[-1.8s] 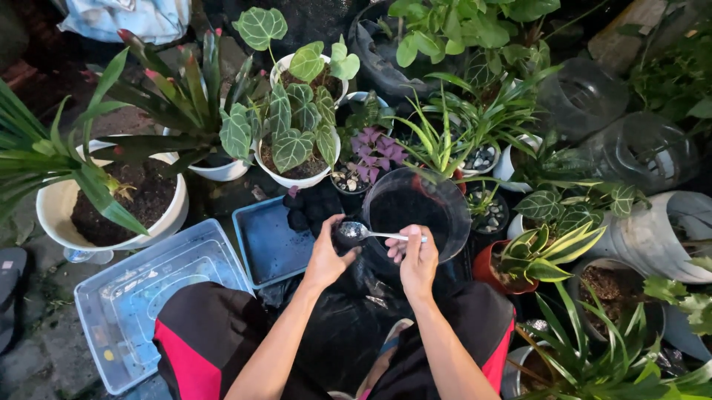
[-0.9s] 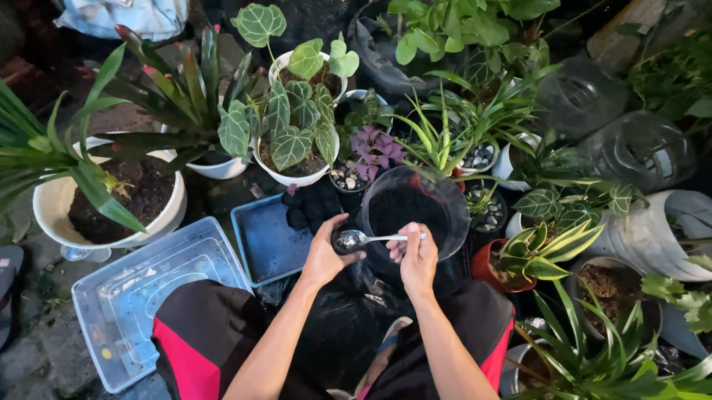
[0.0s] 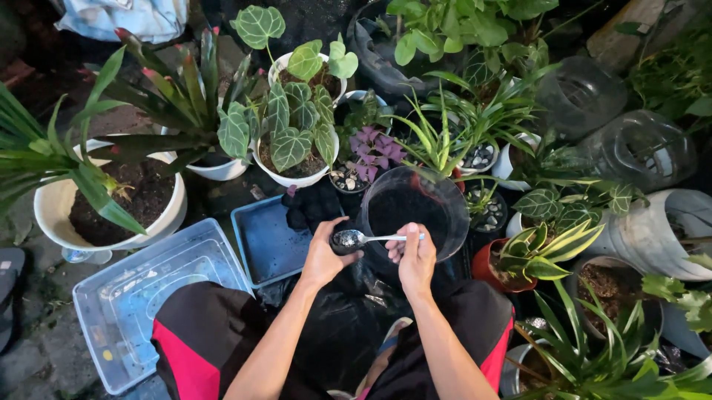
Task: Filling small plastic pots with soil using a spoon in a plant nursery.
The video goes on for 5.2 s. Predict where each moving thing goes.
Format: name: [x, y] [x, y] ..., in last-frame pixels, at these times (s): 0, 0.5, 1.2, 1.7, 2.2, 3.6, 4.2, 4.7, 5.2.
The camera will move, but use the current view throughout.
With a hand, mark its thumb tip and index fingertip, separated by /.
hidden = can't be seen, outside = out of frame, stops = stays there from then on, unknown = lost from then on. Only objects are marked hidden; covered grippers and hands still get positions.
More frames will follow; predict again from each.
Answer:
metal spoon: [376, 238] [380, 236] [379, 237] [379, 237] [374, 239] [374, 240] [376, 234] [414, 222] [417, 224]
small black plastic seedling pot: [345, 243] [349, 239] [348, 243] [347, 243] [343, 243] [344, 244] [346, 241] [294, 239] [299, 240]
left hand: [363, 258]/[347, 219] [361, 259]/[346, 221] [365, 261]/[350, 223] [363, 261]/[353, 224] [362, 259]/[351, 225] [362, 258]/[346, 223] [361, 256]/[344, 223] [312, 248]/[288, 231] [304, 249]/[286, 236]
right hand: [416, 226]/[399, 234] [422, 224]/[404, 232] [417, 227]/[402, 235] [414, 225]/[399, 234] [407, 227]/[393, 235] [405, 222]/[392, 234] [410, 223]/[396, 231] [465, 221]/[448, 223] [470, 221]/[452, 224]

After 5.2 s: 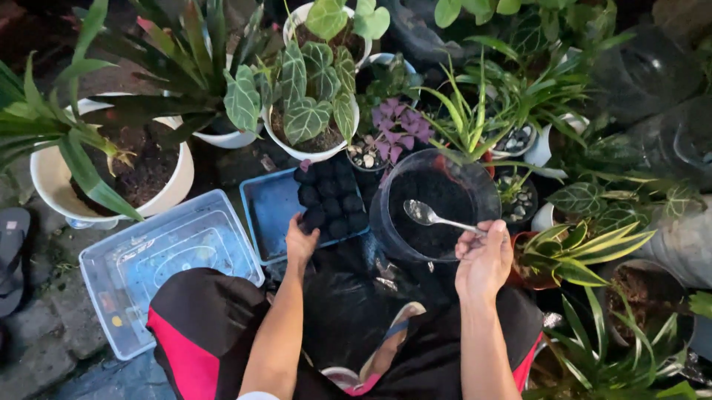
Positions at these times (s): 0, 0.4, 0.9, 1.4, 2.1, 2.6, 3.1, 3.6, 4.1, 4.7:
metal spoon: [444, 221] [443, 222] [456, 207] hidden hidden hidden hidden hidden hidden hidden
left hand: [318, 229]/[299, 214] [299, 217]/[304, 222] [299, 217]/[299, 224] [300, 219]/[298, 225] [286, 202]/[324, 196] [313, 170]/[293, 133] [345, 155]/[344, 152] [354, 161]/[355, 155] [354, 164]/[356, 157] [361, 168]/[362, 159]
right hand: [507, 224]/[484, 225] [505, 224]/[482, 227] [497, 210]/[481, 208] [433, 226]/[437, 229] [334, 216]/[334, 202] [322, 272]/[329, 270] [318, 270]/[322, 269] [316, 271]/[323, 272] [315, 268]/[316, 274] [297, 272]/[300, 271]

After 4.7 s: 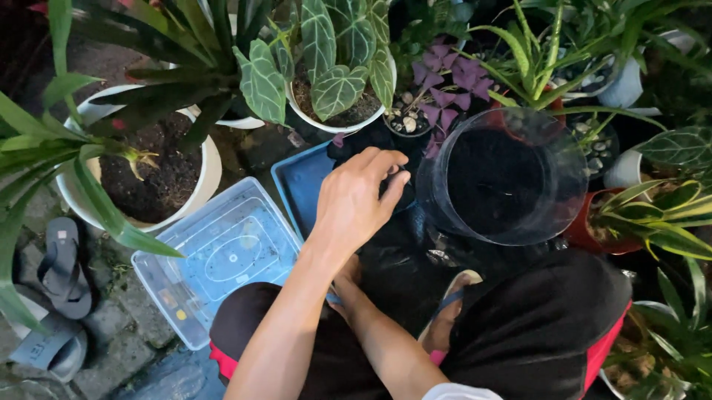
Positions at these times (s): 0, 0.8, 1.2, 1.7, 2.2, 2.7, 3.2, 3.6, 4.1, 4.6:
small black plastic seedling pot: hidden hidden hidden [343, 254] [425, 231] [426, 247] [411, 233] [405, 242] [408, 235] [413, 230]
left hand: [402, 176]/[403, 162] [414, 172]/[414, 158] [403, 167]/[404, 150] [386, 166]/[387, 149] [392, 185]/[387, 206] [399, 245]/[397, 231] [390, 232]/[385, 222] [401, 242]/[393, 236] [401, 250]/[396, 237] [403, 255]/[397, 245]
right hand: [331, 258]/[335, 256] [337, 266]/[341, 265] [322, 254]/[327, 255] [339, 263]/[345, 264] [452, 233]/[467, 240] [465, 255]/[468, 264] [446, 261]/[444, 260] [407, 260]/[413, 246] [419, 235]/[419, 227] [419, 244]/[433, 217]

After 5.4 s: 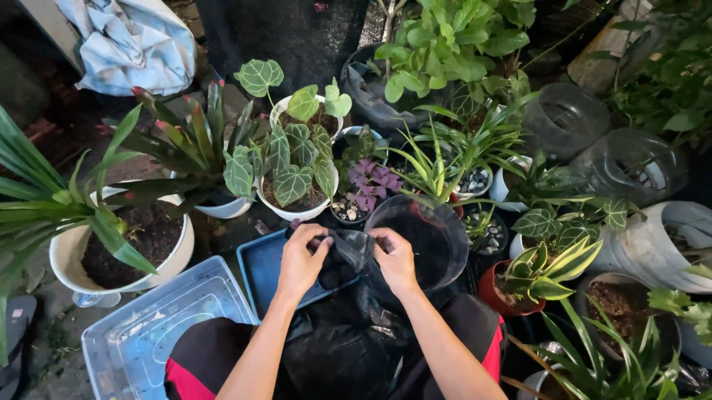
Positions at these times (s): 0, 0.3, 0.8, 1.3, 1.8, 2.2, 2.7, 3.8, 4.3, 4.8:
small black plastic seedling pot: [350, 249] [351, 244] [354, 246] [352, 248] [352, 246] [349, 240] [352, 247] [348, 241] [332, 241] [326, 242]
left hand: [329, 242]/[329, 235] [329, 240]/[331, 236] [337, 238]/[336, 238] [334, 243]/[335, 242] [330, 240]/[333, 245] [326, 241]/[326, 235] [338, 242]/[340, 241] [332, 233]/[339, 227] [317, 231]/[329, 234] [313, 232]/[324, 242]
right hand: [367, 245]/[366, 237] [381, 232]/[375, 242] [372, 231]/[371, 238] [367, 236]/[362, 236] [356, 257]/[357, 250] [375, 238]/[368, 242] [363, 239]/[361, 241] [354, 255]/[356, 250] [358, 255]/[355, 240] [409, 268]/[408, 252]

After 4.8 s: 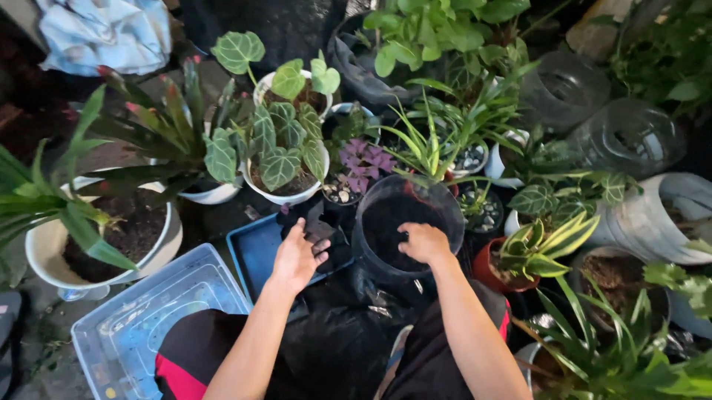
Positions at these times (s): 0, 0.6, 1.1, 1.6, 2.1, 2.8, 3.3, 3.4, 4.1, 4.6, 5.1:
metal spoon: hidden hidden [383, 221] [418, 209] [423, 208] [402, 217] [371, 213] [366, 209] [415, 197] [381, 229] [388, 226]
small black plastic seedling pot: [315, 227] [322, 229] [326, 232] [338, 228] [345, 229] [351, 231] [349, 222] [343, 223] [336, 223] [336, 229] [338, 231]
left hand: [301, 216]/[313, 226] [309, 219]/[321, 226] [314, 221]/[329, 231] [316, 221]/[328, 231] [325, 224]/[335, 232] [332, 224]/[336, 235] [330, 222]/[338, 237] [328, 220]/[335, 235] [322, 220]/[329, 229] [322, 229]/[328, 223] [321, 227]/[330, 220]
right hand: [402, 249]/[401, 233] [407, 199]/[402, 198] [400, 208]/[391, 212] [449, 197]/[434, 201] [466, 196]/[447, 200] [437, 199]/[420, 206] [390, 213]/[377, 210] [392, 213]/[379, 211] [450, 188]/[437, 188] [385, 223]/[380, 226] [405, 211]/[395, 216]

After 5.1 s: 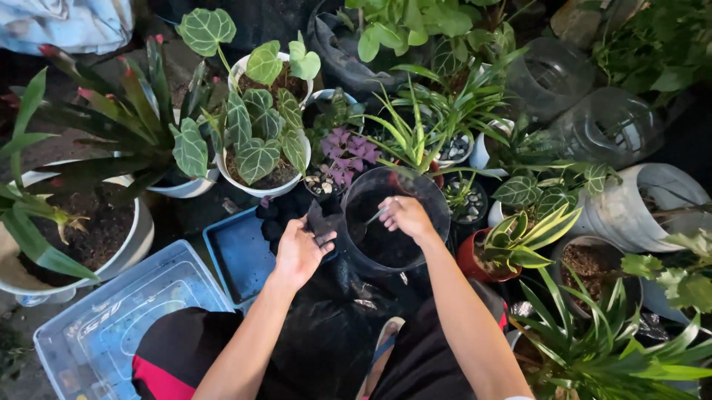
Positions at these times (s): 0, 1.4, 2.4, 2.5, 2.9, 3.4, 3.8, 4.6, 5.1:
metal spoon: [374, 218] [351, 204] [356, 212] [360, 210] [364, 204] [359, 211] [341, 225] [330, 236] hidden
small black plastic seedling pot: [323, 224] [331, 217] [338, 221] [341, 220] [340, 217] [335, 228] [326, 230] [321, 230] [315, 228]
left hand: [304, 220]/[314, 213] [313, 217]/[325, 209] [321, 217]/[342, 215] [328, 226]/[344, 215] [325, 223]/[333, 205] [319, 216]/[338, 215] [304, 206]/[330, 216] [298, 207]/[320, 220] [294, 207]/[311, 209]
right hand: [391, 202]/[381, 207] [373, 206]/[363, 210] [378, 198]/[366, 207] [383, 195]/[371, 203] [387, 189]/[373, 196] [386, 196]/[372, 202] [362, 213]/[352, 220] [340, 232]/[338, 232] [391, 240]/[382, 242]

